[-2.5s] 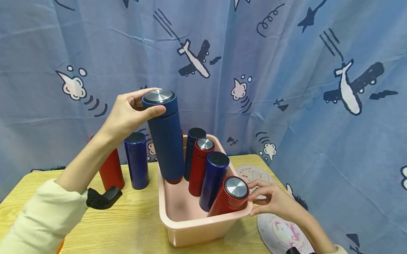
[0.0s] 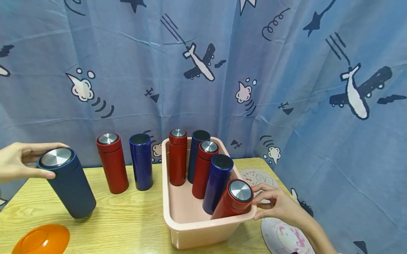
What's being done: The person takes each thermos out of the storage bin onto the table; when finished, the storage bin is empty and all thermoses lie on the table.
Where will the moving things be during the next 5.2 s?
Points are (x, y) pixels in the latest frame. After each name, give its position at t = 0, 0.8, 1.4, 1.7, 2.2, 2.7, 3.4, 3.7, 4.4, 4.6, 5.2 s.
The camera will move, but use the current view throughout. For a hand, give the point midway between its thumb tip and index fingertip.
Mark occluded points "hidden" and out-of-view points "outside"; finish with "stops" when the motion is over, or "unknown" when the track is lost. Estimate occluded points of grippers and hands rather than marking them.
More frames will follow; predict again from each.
matte navy thermos with silver lid: (69, 183) (75, 175) (80, 173) (79, 172) (81, 170) stops
left hand: (73, 159) (79, 151) (86, 147) (80, 146) stops

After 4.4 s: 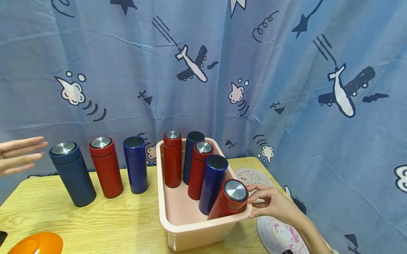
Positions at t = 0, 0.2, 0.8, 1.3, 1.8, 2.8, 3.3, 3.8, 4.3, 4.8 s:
left hand: (33, 135) (56, 146) (111, 164) (153, 161) (171, 148) (177, 137) (180, 138) (183, 141) (183, 145) (184, 145)

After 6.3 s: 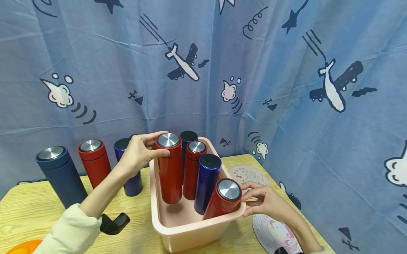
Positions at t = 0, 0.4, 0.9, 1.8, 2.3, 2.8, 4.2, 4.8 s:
glossy red thermos with silver lid: (170, 169) (168, 165) (159, 151) (129, 153) (111, 166) (108, 179) (120, 195) (125, 188)
left hand: (177, 142) (173, 137) (160, 116) (126, 111) (109, 129) (109, 149) (123, 167) (130, 162)

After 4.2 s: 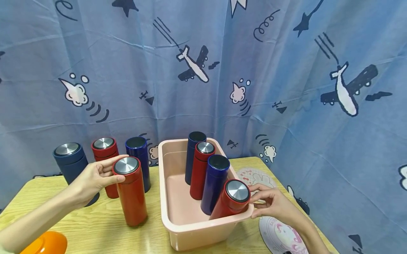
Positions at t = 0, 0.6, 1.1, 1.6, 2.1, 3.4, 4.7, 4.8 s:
glossy red thermos with silver lid: (132, 191) (136, 184) (138, 183) (139, 183) (140, 181) stops
left hand: (135, 165) (141, 160) (142, 160) (143, 160) (144, 160) (118, 163) (170, 183) (181, 185)

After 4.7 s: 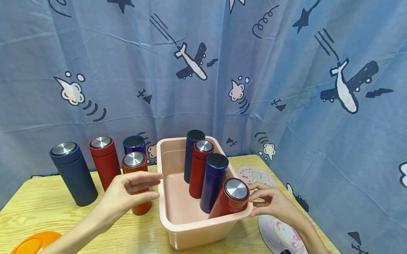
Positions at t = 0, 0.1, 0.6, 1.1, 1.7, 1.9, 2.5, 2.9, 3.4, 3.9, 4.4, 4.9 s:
glossy red thermos with silver lid: (228, 200) (228, 200) (228, 200) (229, 200) (226, 200) (223, 200) (212, 190) (199, 182) (184, 171) (175, 171) (174, 168) (168, 167)
left hand: (168, 183) (179, 185) (219, 190) (236, 190) (239, 188) (234, 187) (219, 170) (202, 157) (185, 144) (178, 141) (179, 135) (172, 123)

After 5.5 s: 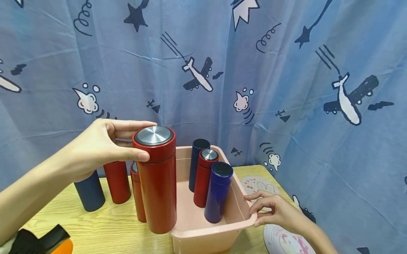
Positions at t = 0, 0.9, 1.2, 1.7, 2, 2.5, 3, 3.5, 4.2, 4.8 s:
glossy red thermos with silver lid: (158, 181) (131, 197) (126, 207) (121, 219) (116, 216) (105, 213) (106, 205) (113, 197) (113, 194) (114, 194)
left hand: (162, 138) (126, 161) (121, 177) (119, 192) (113, 188) (103, 185) (106, 178) (114, 172) stops

